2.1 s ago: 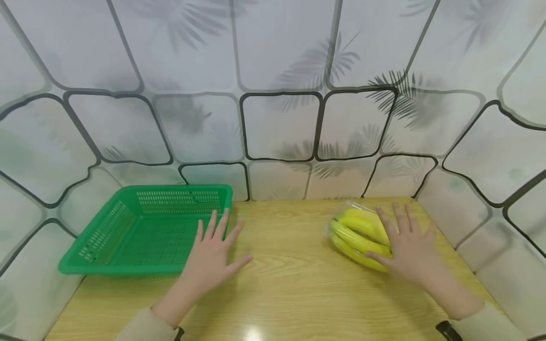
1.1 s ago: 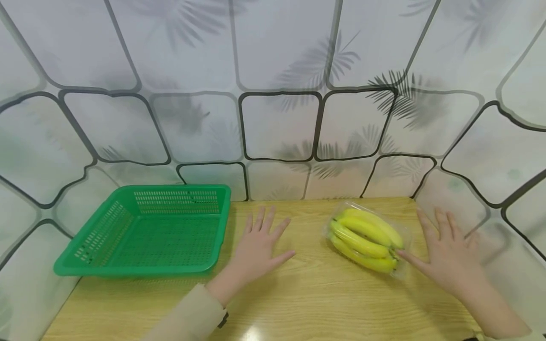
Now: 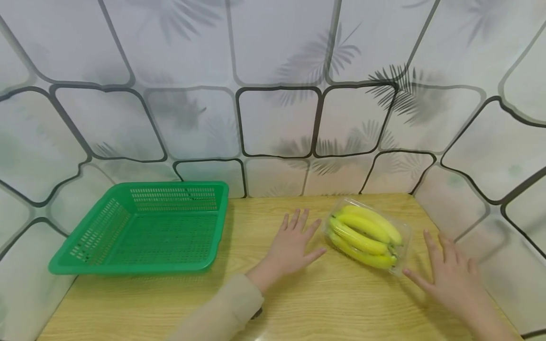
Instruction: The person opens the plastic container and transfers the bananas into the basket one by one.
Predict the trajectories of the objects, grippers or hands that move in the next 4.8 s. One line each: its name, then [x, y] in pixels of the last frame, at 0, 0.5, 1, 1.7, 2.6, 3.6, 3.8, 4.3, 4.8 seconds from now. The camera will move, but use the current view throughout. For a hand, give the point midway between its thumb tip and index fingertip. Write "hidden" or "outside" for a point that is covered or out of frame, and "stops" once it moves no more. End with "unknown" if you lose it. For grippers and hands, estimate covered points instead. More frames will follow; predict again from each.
clear plastic container of bananas: [366, 236] [366, 236] [366, 236] [366, 236] [362, 235] [347, 234] [342, 234] [330, 235] [320, 237]
left hand: [323, 233] [329, 228] [333, 226] [337, 226] [334, 230] unknown
right hand: [413, 247] [405, 248] [397, 243] [388, 238] [383, 239] [368, 238] [363, 237] [352, 237] [342, 237]

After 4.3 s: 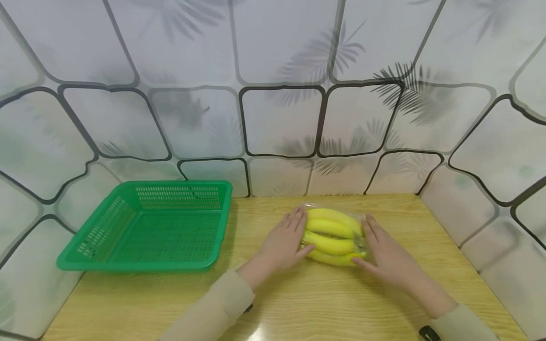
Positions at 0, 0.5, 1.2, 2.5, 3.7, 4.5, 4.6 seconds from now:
clear plastic container of bananas: [333, 236] [322, 237] [310, 241] [296, 248] hidden [292, 253] [292, 253]
left hand: [310, 229] [300, 236] [290, 243] [276, 254] unknown
right hand: [356, 238] [345, 238] [335, 238] [321, 245] unknown

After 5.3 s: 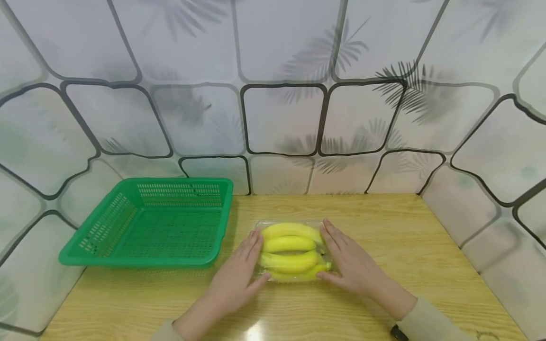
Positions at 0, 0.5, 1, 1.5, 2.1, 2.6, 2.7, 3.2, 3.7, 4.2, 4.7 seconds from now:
left hand: [266, 253] [251, 247] [246, 253] [244, 257] [243, 261] [243, 263] [244, 263] [245, 264] [249, 269] stops
right hand: [318, 249] [317, 249] [316, 249] [301, 248] [278, 256] [262, 262] [260, 263] [255, 266] stops

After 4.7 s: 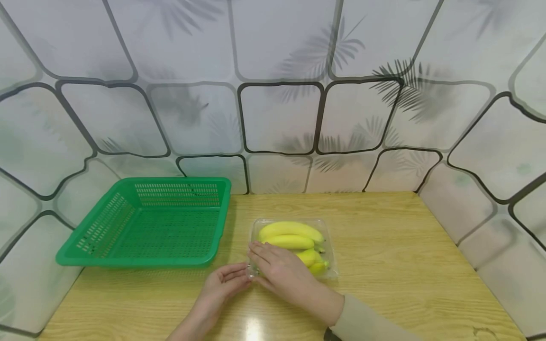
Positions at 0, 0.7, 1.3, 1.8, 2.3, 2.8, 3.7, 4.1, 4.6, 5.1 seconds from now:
left hand: [247, 270] [246, 272] [246, 272] [246, 272] [247, 272] [246, 271] [271, 292] [283, 293] [298, 292] [306, 292]
right hand: [250, 265] [247, 265] [246, 263] [247, 263] [248, 263] [250, 262] [272, 256] [287, 254] [304, 251] [321, 249]

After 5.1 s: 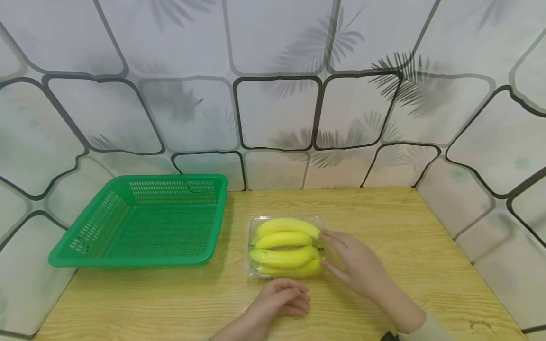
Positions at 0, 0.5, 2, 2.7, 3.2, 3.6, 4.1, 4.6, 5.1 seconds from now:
left hand: [304, 289] [312, 283] [328, 278] stops
right hand: [319, 247] [327, 248] [328, 256] stops

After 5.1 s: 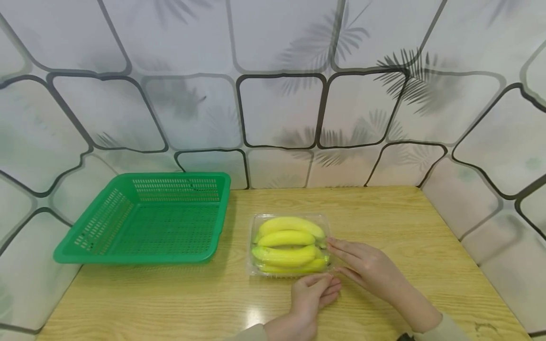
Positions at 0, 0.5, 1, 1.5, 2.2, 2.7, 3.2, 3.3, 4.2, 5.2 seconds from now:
right hand: [332, 257] [334, 254] [333, 250] [335, 235] [334, 203] [331, 184] [330, 179] [330, 180] [331, 195] [328, 221]

